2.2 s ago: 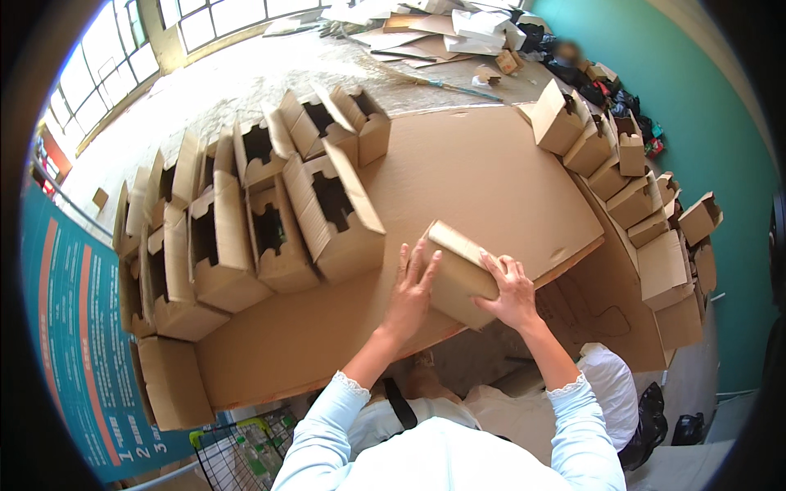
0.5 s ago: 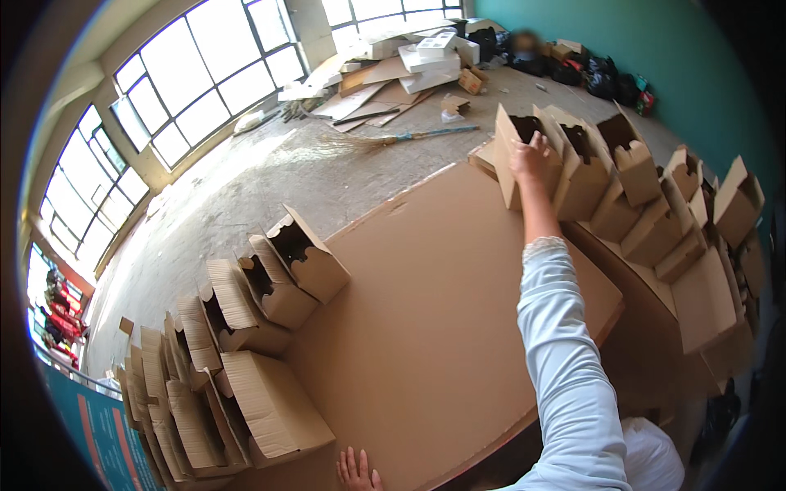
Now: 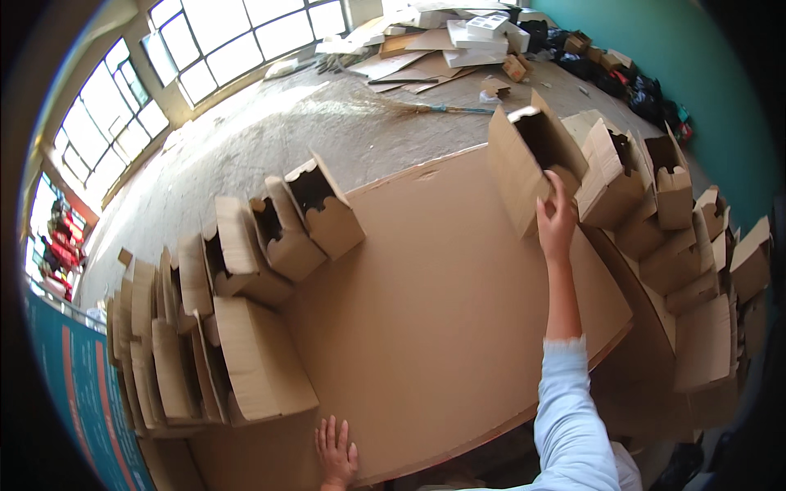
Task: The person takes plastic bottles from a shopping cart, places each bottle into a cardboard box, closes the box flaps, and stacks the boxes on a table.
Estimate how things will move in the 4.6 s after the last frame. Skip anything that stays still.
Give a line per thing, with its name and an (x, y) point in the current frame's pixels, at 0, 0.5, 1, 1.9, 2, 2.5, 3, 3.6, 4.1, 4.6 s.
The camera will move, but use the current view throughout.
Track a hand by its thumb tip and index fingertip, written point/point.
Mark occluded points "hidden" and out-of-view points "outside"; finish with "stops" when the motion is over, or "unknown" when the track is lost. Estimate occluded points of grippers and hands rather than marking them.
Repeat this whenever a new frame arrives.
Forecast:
large brown cardboard box: (536, 166) (372, 410) (358, 435) (347, 453) (300, 472) (280, 482) (286, 490) (284, 487) (277, 460) (317, 416)
clear plastic bottle with green cap: hidden hidden hidden outside outside outside (297, 471) (344, 436) hidden hidden
left hand: (353, 447)/(346, 424) (353, 444)/(330, 420) outside outside outside outside outside/(270, 483) (336, 468)/(334, 456) outside outside
right hand: (542, 199)/(550, 171) (481, 421)/(475, 417) (440, 446)/(434, 438) (424, 489)/(406, 465) outside outside outside outside/(327, 486) outside/(318, 481) (398, 427)/(391, 423)

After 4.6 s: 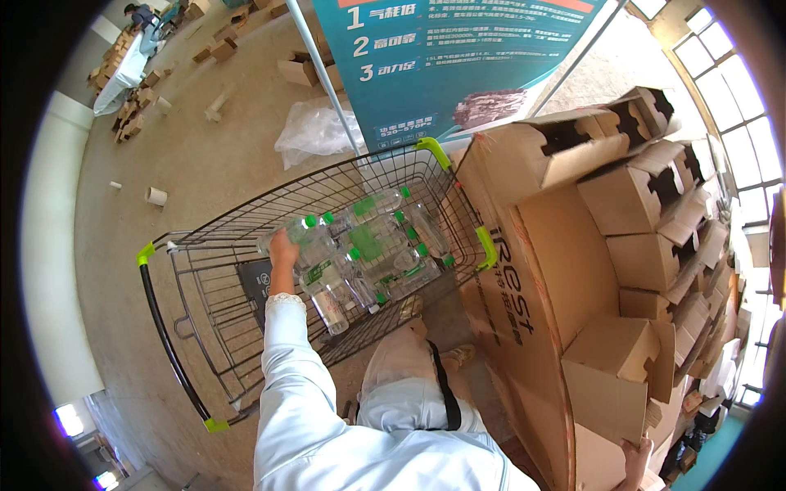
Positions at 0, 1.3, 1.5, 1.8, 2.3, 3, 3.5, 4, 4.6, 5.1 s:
large brown cardboard box: (617, 374) (619, 376) (622, 378) (624, 385) (626, 389) (621, 381) (607, 369) (595, 360) (602, 431) (637, 425)
clear plastic bottle with green cap: (285, 234) (385, 164) (665, 331) (646, 407) (604, 386) hidden hidden hidden hidden hidden
left hand: (291, 244)/(285, 229) (362, 178)/(334, 140) (662, 378)/(704, 262) (629, 418)/(652, 403) (595, 389)/(601, 381) (615, 365)/(663, 324) (596, 374)/(630, 340) (554, 364)/(574, 337) (582, 417)/(600, 393) (634, 407)/(634, 394)
right hand: (623, 444)/(626, 440) (603, 430)/(613, 421) (604, 434)/(616, 427) (602, 440)/(610, 437) (606, 440)/(617, 437) (645, 405)/(669, 405) (583, 419)/(633, 380) (586, 421)/(632, 377) (580, 470)/(622, 454) (628, 437)/(643, 447)

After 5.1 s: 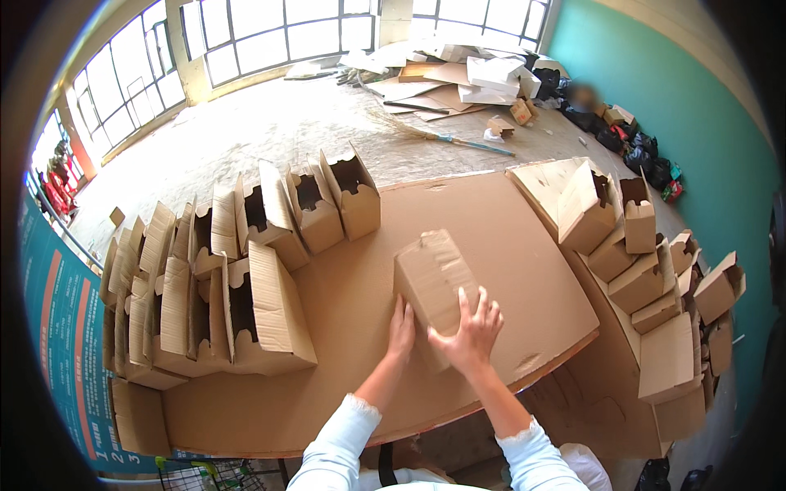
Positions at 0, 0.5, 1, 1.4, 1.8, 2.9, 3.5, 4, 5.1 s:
large brown cardboard box: (438, 292) (398, 185) (409, 189) stops
large brown cardboard box: (587, 209) (587, 209) (587, 209) (592, 204) (558, 198) (365, 392) (412, 348) (387, 376) (333, 397)
clear plastic bottle with green cap: hidden hidden hidden hidden hidden hidden outside outside (357, 375)
left hand: (407, 305)/(400, 296) (400, 372)/(396, 347) (393, 372)/(391, 346) (393, 369)/(393, 343) (393, 370)/(390, 346) outside outside outside (334, 395)/(334, 380)
right hand: (431, 330)/(463, 289) (388, 203)/(412, 175) (504, 165)/(521, 152) (575, 207)/(583, 204) (552, 243)/(557, 241) (434, 417)/(415, 397) (489, 371)/(481, 362) (470, 405)/(452, 399) (395, 433)/(397, 432)

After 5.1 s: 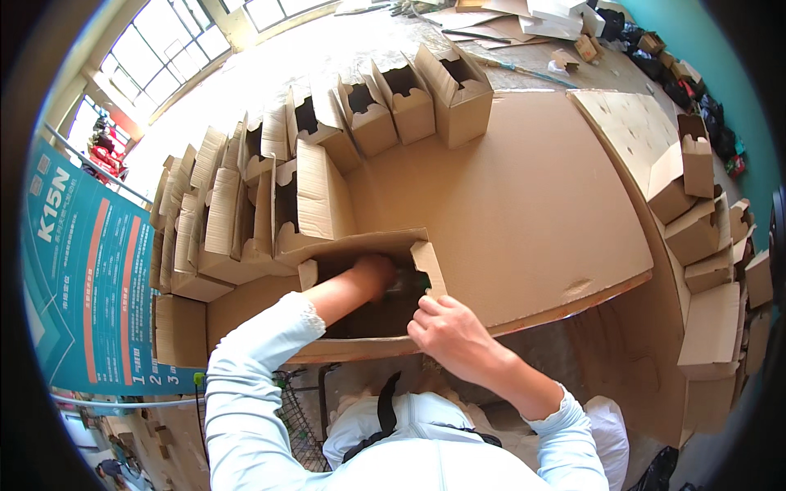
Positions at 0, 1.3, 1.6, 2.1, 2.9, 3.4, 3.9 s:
large brown cardboard box: (368, 292) (378, 285) (378, 285) (378, 285) (377, 282) (371, 287) (383, 284)
clear plastic bottle with green cap: (403, 284) hidden hidden hidden (365, 291) hidden hidden
clear plastic bottle with green cap: hidden (208, 474) (255, 458) (256, 453) (117, 326) (400, 291) (374, 284)
left hand: (375, 300)/(377, 285) (222, 422)/(225, 419) (287, 455)/(279, 457) (288, 451)/(278, 461) (180, 317)/(176, 245) (384, 329)/(383, 301) (341, 309)/(332, 274)
right hand: (426, 336)/(428, 334) (242, 482)/(241, 481) (251, 480)/(247, 478) (272, 422)/(265, 422) (414, 319)/(405, 284) (420, 324)/(431, 315) (430, 323)/(436, 284)

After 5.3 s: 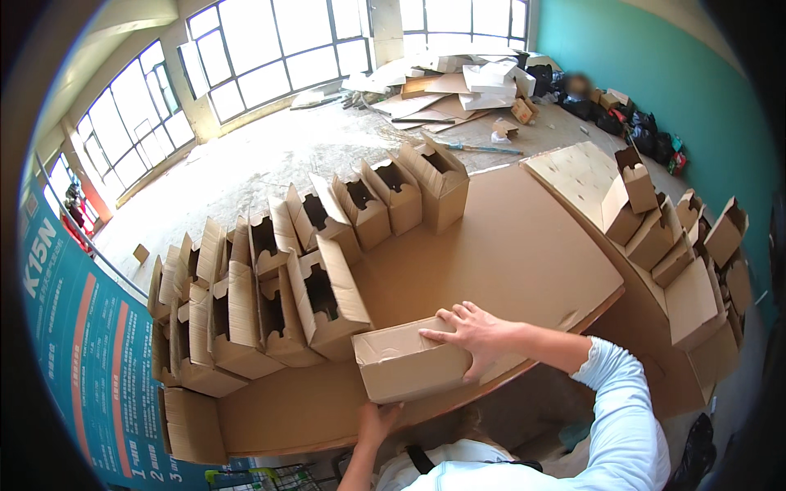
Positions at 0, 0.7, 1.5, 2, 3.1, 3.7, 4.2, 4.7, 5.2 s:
large brown cardboard box: (411, 360) (506, 229) (480, 170) stops
small brown cardboard box: (636, 182) (636, 182) (636, 182) (649, 186) (419, 367) (409, 378) (406, 375) (400, 387) (403, 387)
clear plastic bottle with green cap: hidden hidden hidden hidden hidden outside outside (227, 485) (414, 378)
left hand: (402, 406)/(389, 390) (490, 264)/(476, 242) (462, 358)/(454, 337) (466, 359)/(458, 339) outside outside outside outside/(202, 471) (400, 410)/(394, 374)
right hand: (471, 375)/(422, 331) (511, 242)/(532, 210) (479, 163)/(492, 151) (629, 184)/(630, 185) (483, 356)/(465, 350) (473, 385)/(463, 375) (475, 387)/(463, 381) (458, 388)/(452, 383) (461, 390)/(459, 387)

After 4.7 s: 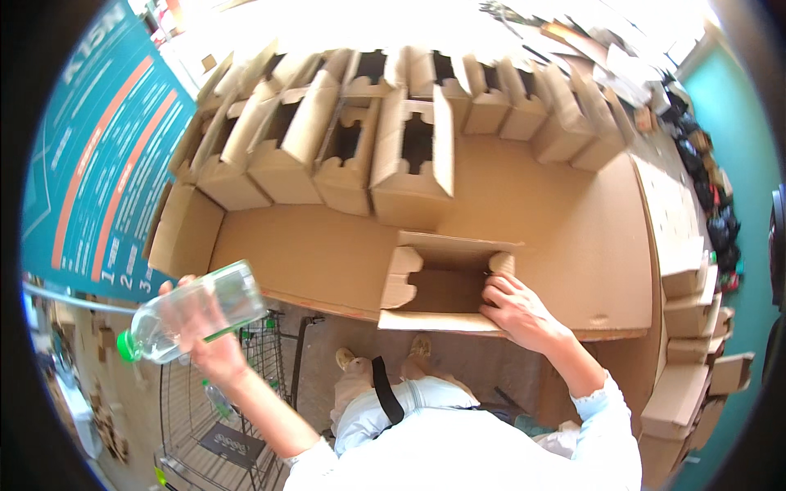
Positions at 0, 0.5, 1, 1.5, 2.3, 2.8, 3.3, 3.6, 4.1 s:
small brown cardboard box: (447, 285) (448, 287) (450, 287) (447, 291) (450, 286) (607, 245) (621, 158) (621, 145) (624, 153)
clear plastic bottle with green cap: (194, 314) (460, 284) (456, 294) hidden hidden hidden hidden hidden hidden
left hand: (204, 342)/(172, 286) (429, 309)/(444, 268) (439, 307)/(439, 275) (399, 293)/(376, 243) (393, 318)/(392, 287) (481, 305)/(489, 280) (491, 312)/(497, 289) stops
right hand: (496, 320)/(494, 311) (497, 324)/(496, 319) (488, 329)/(489, 303) (487, 277)/(516, 231) (470, 319)/(475, 269) (605, 262)/(628, 244) (613, 158)/(631, 157) (617, 151)/(624, 148) (686, 270)/(694, 268)

